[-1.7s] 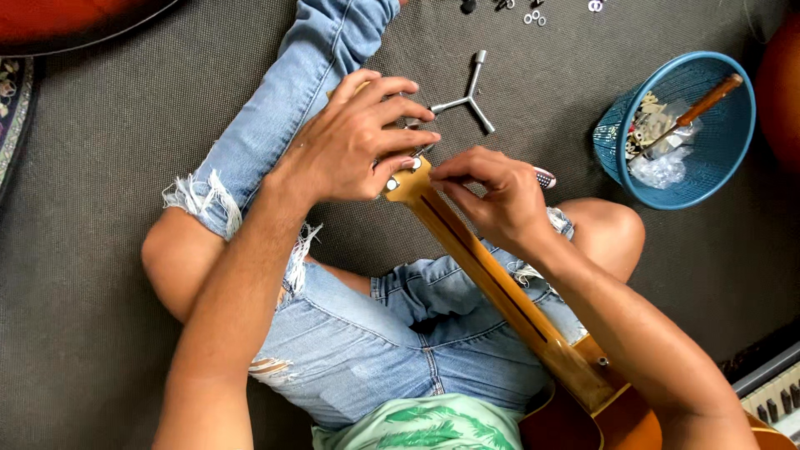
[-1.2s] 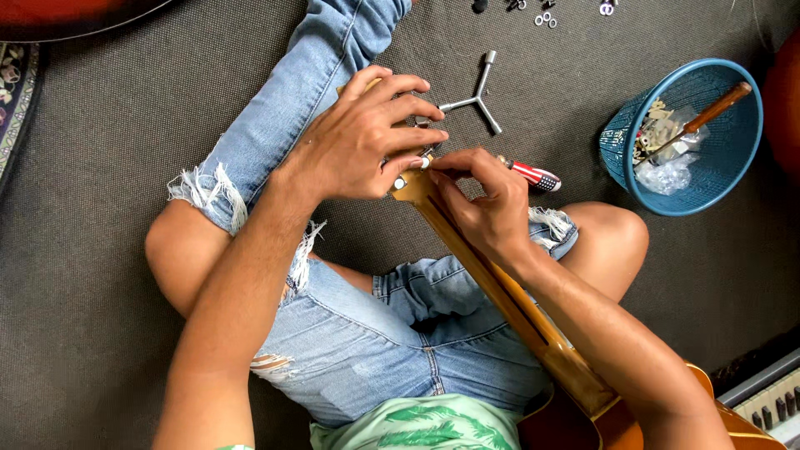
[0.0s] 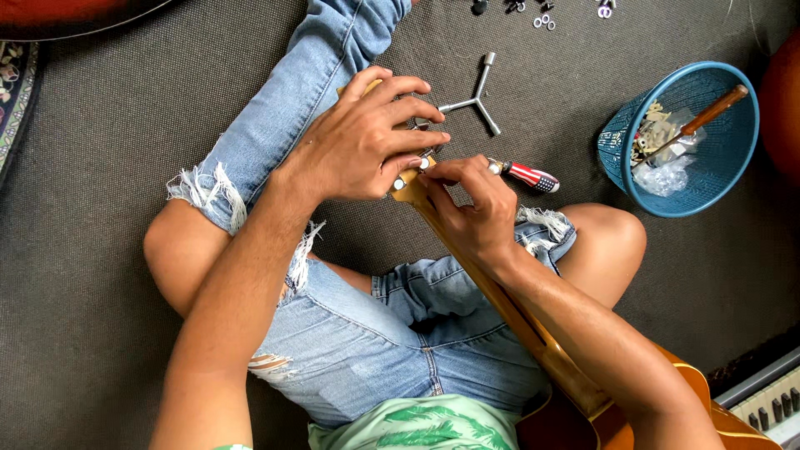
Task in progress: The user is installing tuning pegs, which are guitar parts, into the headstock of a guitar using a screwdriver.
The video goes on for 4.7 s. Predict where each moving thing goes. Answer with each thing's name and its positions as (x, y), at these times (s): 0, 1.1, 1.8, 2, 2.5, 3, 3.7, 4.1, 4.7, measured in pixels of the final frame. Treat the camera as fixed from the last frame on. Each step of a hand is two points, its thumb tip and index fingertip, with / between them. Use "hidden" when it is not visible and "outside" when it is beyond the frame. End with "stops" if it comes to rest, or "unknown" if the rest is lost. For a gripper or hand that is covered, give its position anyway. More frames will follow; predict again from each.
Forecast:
acoustic guitar with light wooden neck: (515, 310) (518, 308) (517, 308) (519, 309) (551, 308) (562, 311) (554, 308) (517, 305) (505, 310)
stubby American-flag screwdriver: (529, 176) (529, 176) (529, 176) (529, 176) (537, 170) (575, 148) (585, 139) (530, 168) (476, 189)
left hand: (419, 157)/(446, 140) (422, 159)/(447, 140) (424, 167)/(448, 140) (426, 166)/(447, 142) (433, 162)/(461, 140) (441, 164)/(465, 142) (435, 160)/(462, 138) (424, 169)/(440, 141) (418, 171)/(436, 145)
right hand: (427, 173)/(432, 177) (436, 181)/(434, 173) (436, 181)/(430, 175) (439, 184)/(432, 174) (519, 183)/(531, 158) (554, 136)/(528, 141) (560, 146)/(532, 130) (503, 184)/(530, 149) (462, 188)/(496, 143)

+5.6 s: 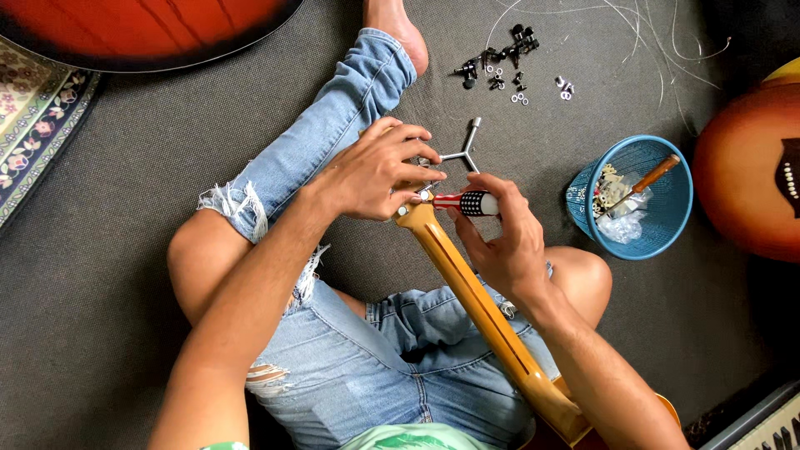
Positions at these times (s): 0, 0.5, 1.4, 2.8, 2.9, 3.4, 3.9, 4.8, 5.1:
stubby American-flag screwdriver: (465, 202) (471, 198) (467, 198) (445, 209) (447, 207) (445, 204) stops
right hand: (454, 210)/(475, 173) (459, 206)/(483, 170) (456, 205)/(478, 166) (437, 230)/(444, 193) (443, 226)/(444, 192) (442, 214)/(444, 187) stops

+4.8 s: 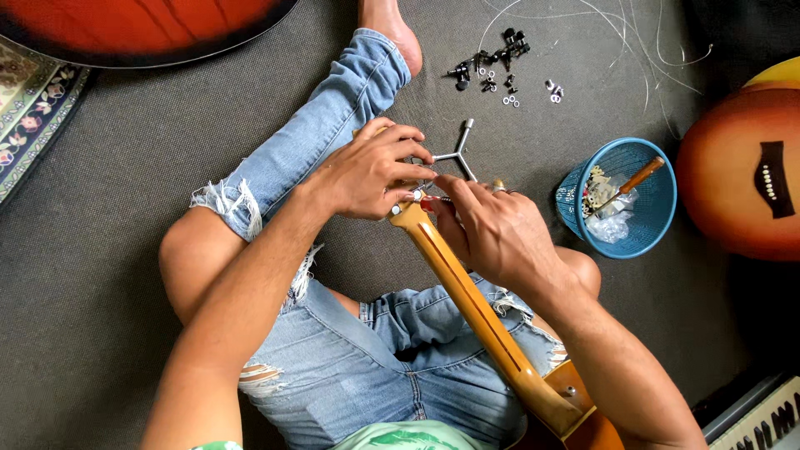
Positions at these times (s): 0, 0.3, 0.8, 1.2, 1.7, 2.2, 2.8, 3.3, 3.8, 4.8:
left hand: (415, 199)/(430, 181) (418, 197)/(430, 182) (421, 194)/(434, 177) (422, 194)/(420, 130) (420, 200)/(435, 185) (419, 196)/(432, 185) (424, 193)/(426, 182) (422, 189)/(412, 188) stops
right hand: (440, 208)/(440, 186) (443, 211)/(440, 186) (442, 216)/(440, 183) (448, 211)/(449, 181) (445, 213)/(450, 186) (448, 220)/(446, 183) (445, 223)/(443, 192) (440, 224)/(440, 197) (433, 227)/(438, 201) (433, 226)/(439, 206)

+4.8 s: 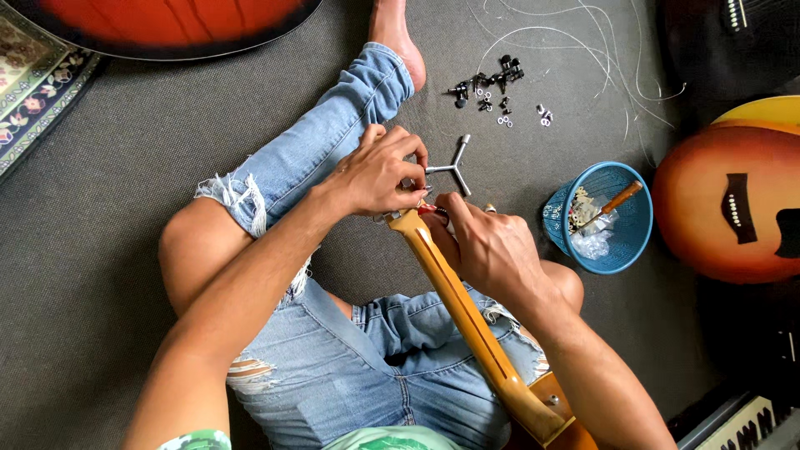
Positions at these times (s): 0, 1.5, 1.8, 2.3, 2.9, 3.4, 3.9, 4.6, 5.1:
left hand: (421, 193)/(411, 191) (394, 147)/(382, 143) (401, 140)/(390, 156) (401, 142)/(390, 155) (403, 142)/(393, 152) stops
right hand: (433, 226)/(439, 208) (446, 228)/(451, 203) (437, 222)/(446, 209) (434, 227)/(454, 214) (438, 218)/(452, 208) (440, 224)/(455, 210) (439, 223)/(448, 203) (440, 227)/(454, 220) (439, 221)/(460, 213)

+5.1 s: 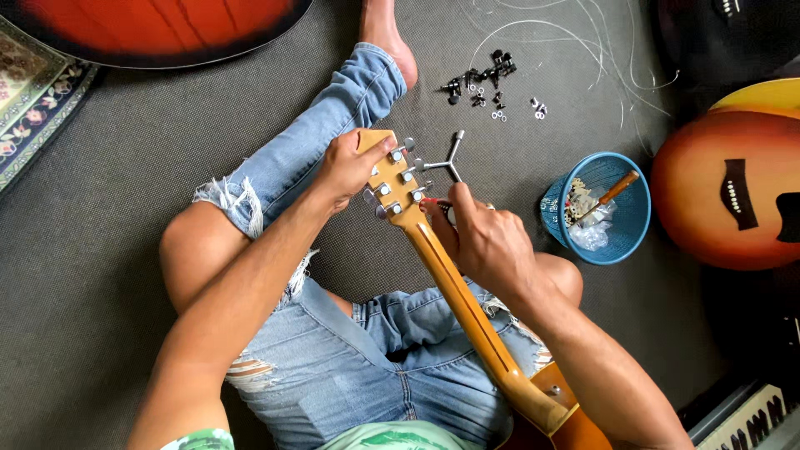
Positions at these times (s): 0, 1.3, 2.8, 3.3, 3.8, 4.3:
stubby American-flag screwdriver: (442, 207) (441, 208) (465, 191) (487, 189) (463, 195) (453, 197)
right hand: (432, 215)/(453, 207) (435, 226)/(450, 207) (433, 183)/(435, 179) (482, 178)/(494, 150) (457, 195)/(467, 182) (443, 200)/(453, 185)

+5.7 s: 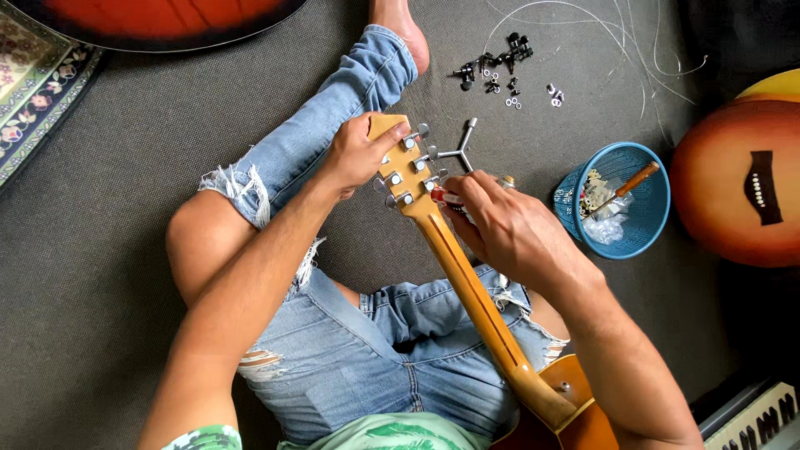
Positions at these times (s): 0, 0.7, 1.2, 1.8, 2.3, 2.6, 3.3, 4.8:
acoustic guitar with light wooden neck: (486, 315) (486, 316) (487, 318) (487, 319) (489, 318) (487, 319) (487, 320) (506, 334)
stubby American-flag screwdriver: (454, 198) (453, 200) (458, 206) (457, 203) (524, 184) (475, 187) (474, 191) (538, 195)
right hand: (451, 212)/(448, 189) (440, 210)/(459, 188) (445, 216)/(473, 204) (442, 213)/(466, 194) (511, 178)/(507, 165) (450, 182)/(450, 170) (446, 183)/(454, 169) (428, 188)/(440, 184)

